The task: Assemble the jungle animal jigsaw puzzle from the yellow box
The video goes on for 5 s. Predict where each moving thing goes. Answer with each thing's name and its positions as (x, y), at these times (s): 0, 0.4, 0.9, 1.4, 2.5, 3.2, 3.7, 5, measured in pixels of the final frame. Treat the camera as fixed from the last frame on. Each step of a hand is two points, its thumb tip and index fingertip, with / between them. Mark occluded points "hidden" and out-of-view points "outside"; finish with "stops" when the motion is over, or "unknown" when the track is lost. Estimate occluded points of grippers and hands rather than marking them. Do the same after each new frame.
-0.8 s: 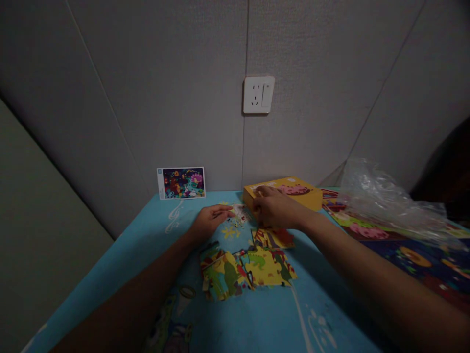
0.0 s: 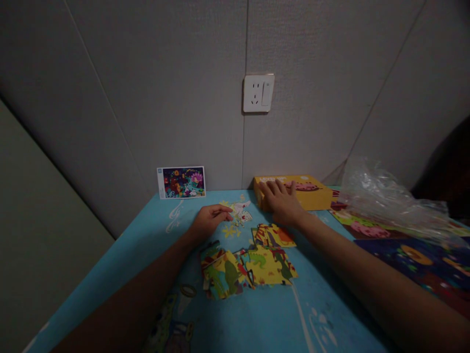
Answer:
pile of jungle jigsaw pieces: (248, 263) (248, 263) (248, 263) (250, 252) (257, 258) (262, 261) (260, 264) (257, 262)
left hand: (229, 214)/(232, 213) (228, 214)/(231, 213) (213, 208)/(214, 207) (218, 208)/(221, 209) (244, 294)/(234, 240) (260, 290)/(256, 245) (254, 285)/(254, 252) (259, 286)/(245, 225)
right hand: (277, 210)/(260, 184) (275, 216)/(256, 190) (254, 239)/(249, 223) (206, 315)/(202, 263) (280, 223)/(287, 222) (257, 222)/(262, 223) (249, 227)/(259, 232) (248, 229)/(258, 234)

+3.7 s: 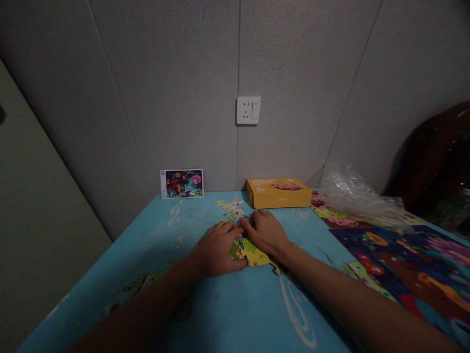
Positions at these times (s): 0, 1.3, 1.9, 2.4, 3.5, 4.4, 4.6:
pile of jungle jigsaw pieces: (251, 251) (249, 248) (245, 239) (241, 233) (236, 227) stops
left hand: (245, 263)/(246, 238) (249, 262)/(239, 216) (235, 249)/(237, 222) (240, 242)/(234, 234) (235, 236)/(232, 223) (234, 233)/(233, 223) (232, 232)/(232, 222)
right hand: (241, 218)/(250, 224) (240, 219)/(250, 225) (250, 207)/(259, 215) (244, 213)/(250, 218) (248, 234)/(239, 210) (250, 232)/(240, 209) (248, 232)/(237, 213)

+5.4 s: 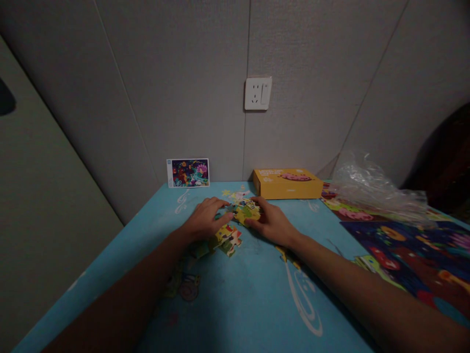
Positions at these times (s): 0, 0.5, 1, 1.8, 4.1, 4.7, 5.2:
folded picture reference card: (188, 173) (188, 173) (188, 173) (188, 173) (233, 213) (232, 206) (232, 208)
pile of jungle jigsaw pieces: (239, 221) (245, 223) (236, 236) (245, 232) (230, 241) stops
left hand: (230, 214)/(229, 207) (233, 230)/(234, 224) (241, 234)/(244, 200) (244, 258)/(247, 212) (210, 204)/(206, 202) (201, 191)/(216, 189) (200, 190)/(210, 196)
right hand: (248, 220)/(248, 202) (260, 208)/(268, 217) (247, 221)/(237, 205) (275, 258)/(263, 204) (267, 194)/(244, 207) (263, 197)/(264, 208) (262, 201)/(259, 202)

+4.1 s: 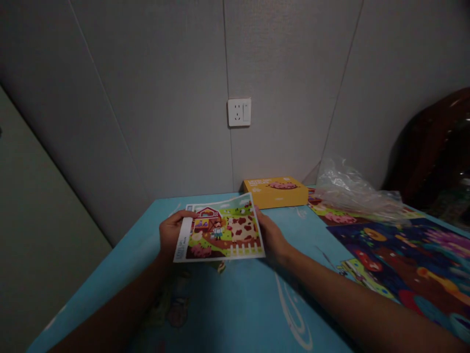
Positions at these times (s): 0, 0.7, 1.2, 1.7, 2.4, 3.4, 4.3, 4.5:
folded picture reference card: (220, 229) (219, 222) (219, 224) (227, 227) (227, 224) (206, 207) (225, 234) (227, 232)
left hand: (199, 221)/(196, 219) (190, 208)/(205, 205) (188, 207)/(199, 212) (197, 214)/(201, 222) (204, 220)/(208, 220) (182, 205)/(196, 200) (194, 213)/(205, 217) (205, 227)/(209, 224)
right hand: (251, 208)/(232, 221) (249, 210)/(251, 221) (249, 214)/(247, 215) unknown

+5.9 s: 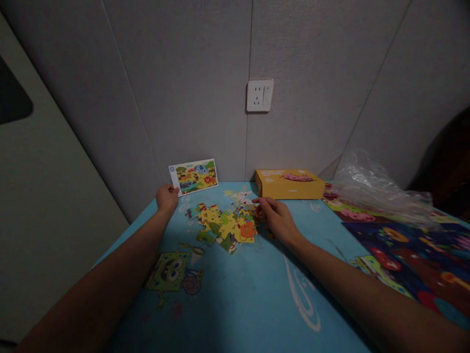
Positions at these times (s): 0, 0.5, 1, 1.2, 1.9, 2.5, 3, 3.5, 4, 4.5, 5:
folded picture reference card: (194, 177) (198, 175) (203, 172) stops
pile of jungle jigsaw pieces: (225, 226) (225, 226) (228, 222) (236, 223) (227, 225) (231, 224) (235, 227) (234, 224) stops
right hand: (259, 199)/(253, 204) (259, 199)/(252, 206) (245, 228)/(245, 215) (240, 240)/(241, 216) (249, 219)/(255, 222) (248, 226)/(253, 224) (257, 220)/(254, 220) (246, 228)/(242, 209) (253, 208)/(257, 189) (247, 213)/(249, 200) (260, 203)/(261, 194)

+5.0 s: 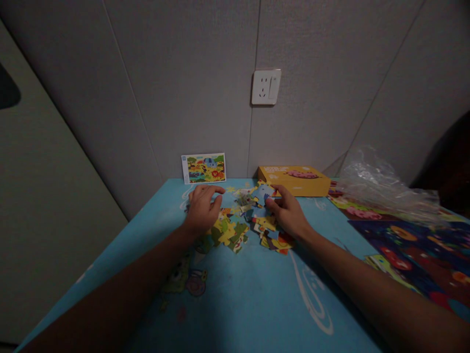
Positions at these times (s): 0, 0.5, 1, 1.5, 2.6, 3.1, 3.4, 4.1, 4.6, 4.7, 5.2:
pile of jungle jigsaw pieces: (242, 222) (245, 225) (238, 228) (237, 229) (228, 231) (227, 231) (226, 230) (227, 234) stops
left hand: (220, 198)/(225, 195) (238, 244)/(244, 226) (236, 221)/(239, 215) (234, 230)/(229, 205) (226, 211)/(217, 200) (220, 198)/(216, 193) (207, 189)/(207, 186) (228, 222)/(227, 204) (223, 212)/(219, 192) (221, 210)/(216, 193) (229, 224)/(227, 208)
right hand: (265, 200)/(265, 190) (260, 209)/(258, 196) (248, 226)/(241, 205) (254, 222)/(241, 210) (252, 227)/(240, 219) (251, 227)/(240, 218) (251, 227)/(239, 219) (250, 226)/(240, 218) (252, 224)/(245, 207) (253, 221)/(246, 209) (251, 225)/(245, 208)

